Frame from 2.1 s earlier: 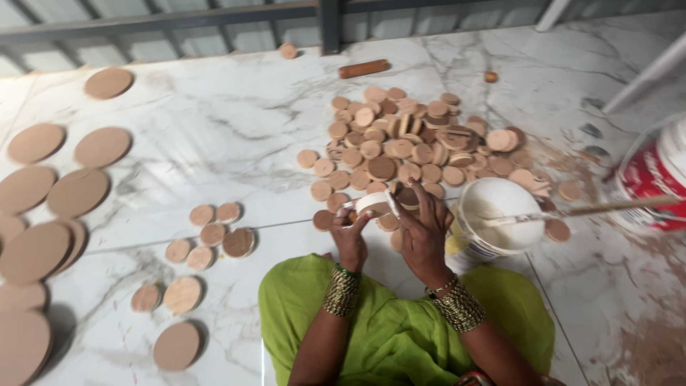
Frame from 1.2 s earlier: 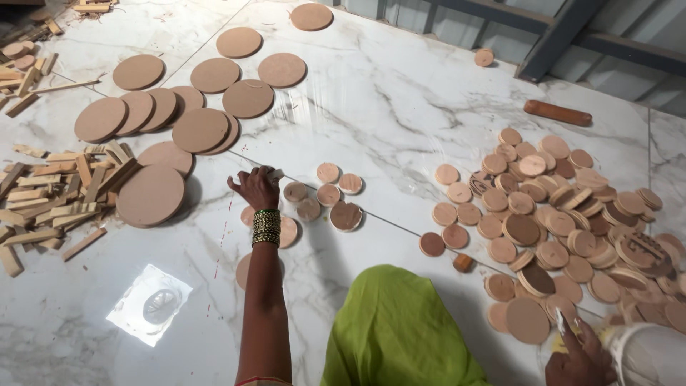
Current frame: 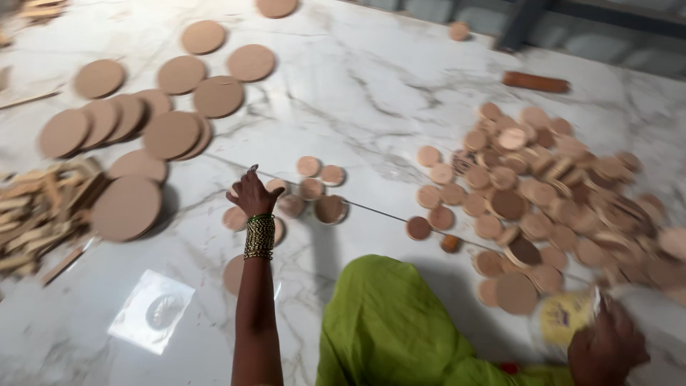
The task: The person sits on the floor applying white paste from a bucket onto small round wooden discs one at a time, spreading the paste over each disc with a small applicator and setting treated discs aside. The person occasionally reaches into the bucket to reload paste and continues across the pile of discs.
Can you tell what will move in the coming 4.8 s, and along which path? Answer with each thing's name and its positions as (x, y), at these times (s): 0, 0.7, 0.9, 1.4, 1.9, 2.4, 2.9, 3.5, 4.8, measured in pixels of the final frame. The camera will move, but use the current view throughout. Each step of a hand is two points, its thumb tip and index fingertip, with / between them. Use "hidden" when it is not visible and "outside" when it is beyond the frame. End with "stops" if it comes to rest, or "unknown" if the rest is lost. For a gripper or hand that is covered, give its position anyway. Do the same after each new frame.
thick round plywood disc: (441, 219) (441, 209) (442, 206) (442, 199) (502, 208) (616, 221) outside (548, 197) (533, 232)
left hand: (284, 188)/(254, 165) (435, 209)/(438, 202) (430, 210)/(432, 201) (438, 205)/(426, 176) (515, 195)/(477, 166) (615, 201)/(568, 146) outside/(653, 106) (505, 186)/(489, 137) (491, 247)/(487, 193)
right hand: (592, 328)/(602, 302) (619, 318)/(653, 314) (616, 315)/(655, 312) (612, 293)/(650, 293) (615, 272)/(655, 269) (617, 263)/(655, 263) (650, 238)/outside (595, 263)/(603, 248) (547, 286)/(538, 298)

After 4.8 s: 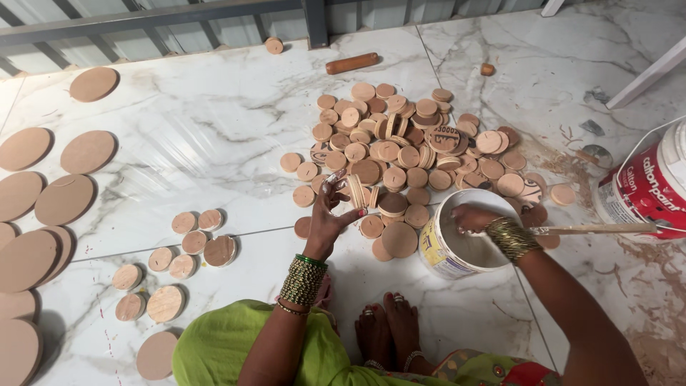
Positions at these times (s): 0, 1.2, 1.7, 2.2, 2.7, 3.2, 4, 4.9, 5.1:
left hand: (365, 214)/(344, 173) (368, 208)/(360, 188) (364, 207)/(355, 187) (355, 212)/(348, 186) (350, 210)/(343, 186) (355, 207)/(348, 186) (357, 203)/(344, 188) stops
right hand: (441, 218)/(441, 231) (397, 199)/(386, 181) (391, 206)/(379, 182) (375, 213)/(353, 199) (377, 217)/(355, 199) (380, 215)/(358, 192) (385, 205)/(366, 178) (380, 206)/(363, 183) (379, 208)/(369, 185)

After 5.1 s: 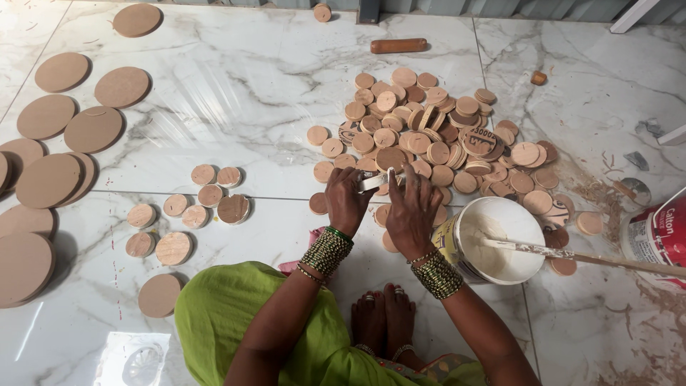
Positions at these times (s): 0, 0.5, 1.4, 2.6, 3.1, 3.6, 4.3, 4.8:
thick round plywood disc: (373, 182) (361, 167) (362, 168) (386, 181) (390, 180) (380, 176) stops
left hand: (375, 191)/(368, 176) (368, 172)/(352, 165) (368, 174)/(354, 162) (389, 187)/(376, 174) (395, 186)/(386, 173) (388, 180)/(379, 167) (382, 180)/(375, 166) (385, 179)/(372, 171)
right hand: (398, 198)/(393, 173) (464, 191)/(454, 177) (467, 246)/(458, 241) (463, 191)/(452, 182) (420, 184)/(416, 172) (412, 189)/(407, 172) (404, 201)/(396, 177) (404, 187)/(402, 181)

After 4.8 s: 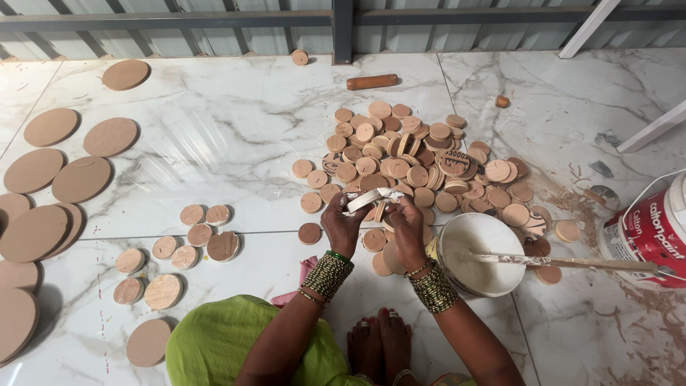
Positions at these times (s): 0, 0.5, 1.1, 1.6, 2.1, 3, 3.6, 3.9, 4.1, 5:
right hand: (390, 211)/(387, 205) (388, 220)/(380, 195) (390, 222)/(383, 197) (391, 212)/(387, 196) (392, 211)/(388, 194) (396, 218)/(388, 191) (390, 219)/(374, 190) (396, 213)/(386, 192) (396, 214)/(384, 191) (388, 217)/(379, 191)

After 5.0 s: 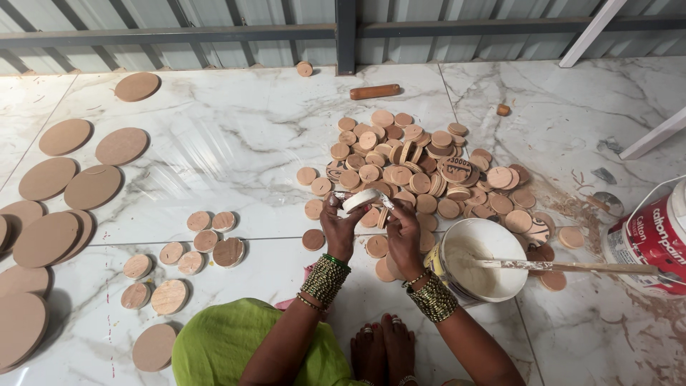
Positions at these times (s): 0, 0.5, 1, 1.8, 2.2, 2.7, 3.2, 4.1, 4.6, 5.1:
left hand: (369, 205)/(354, 197) (368, 209)/(355, 195) (365, 207)/(343, 178) (363, 210)/(339, 184) (364, 203)/(337, 179) (366, 206)/(340, 185) (366, 207)/(341, 184) (369, 210)/(345, 178) (360, 206)/(343, 181) (367, 215)/(353, 199)
right hand: (391, 224)/(382, 198) (388, 226)/(371, 199) (380, 228)/(365, 203) (387, 224)/(369, 193) (397, 222)/(383, 194) (392, 220)/(370, 195) (385, 224)/(358, 203) (406, 199)/(367, 201) (410, 199)/(400, 205) (465, 257)/(471, 260)

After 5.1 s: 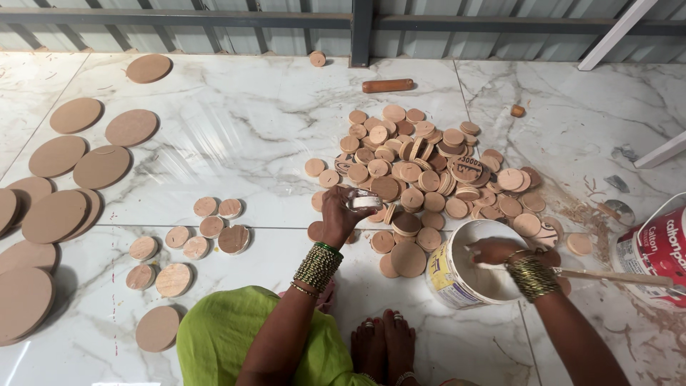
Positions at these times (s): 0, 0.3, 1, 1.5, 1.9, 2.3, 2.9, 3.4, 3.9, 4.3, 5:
thick round plywood disc: (364, 203) (366, 203) (369, 204) (392, 223) (390, 220) (386, 216) (383, 214) (379, 213) stops
left hand: (373, 210)/(360, 193) (375, 209)/(365, 196) (377, 211)/(366, 193) (394, 232)/(390, 215) (395, 231)/(392, 214) (391, 226)/(388, 209) (387, 222)/(383, 205) (382, 220)/(378, 203) (376, 214)/(376, 197) stops
right hand: (469, 258)/(475, 260) (458, 262)/(458, 264) (492, 232)/(481, 231) (435, 213)/(417, 207) (419, 216)/(397, 207) (435, 217)/(415, 210) (434, 214)/(413, 208) (425, 214)/(400, 207) (424, 217)/(390, 201) (425, 209)/(399, 194) (419, 207)/(392, 189)

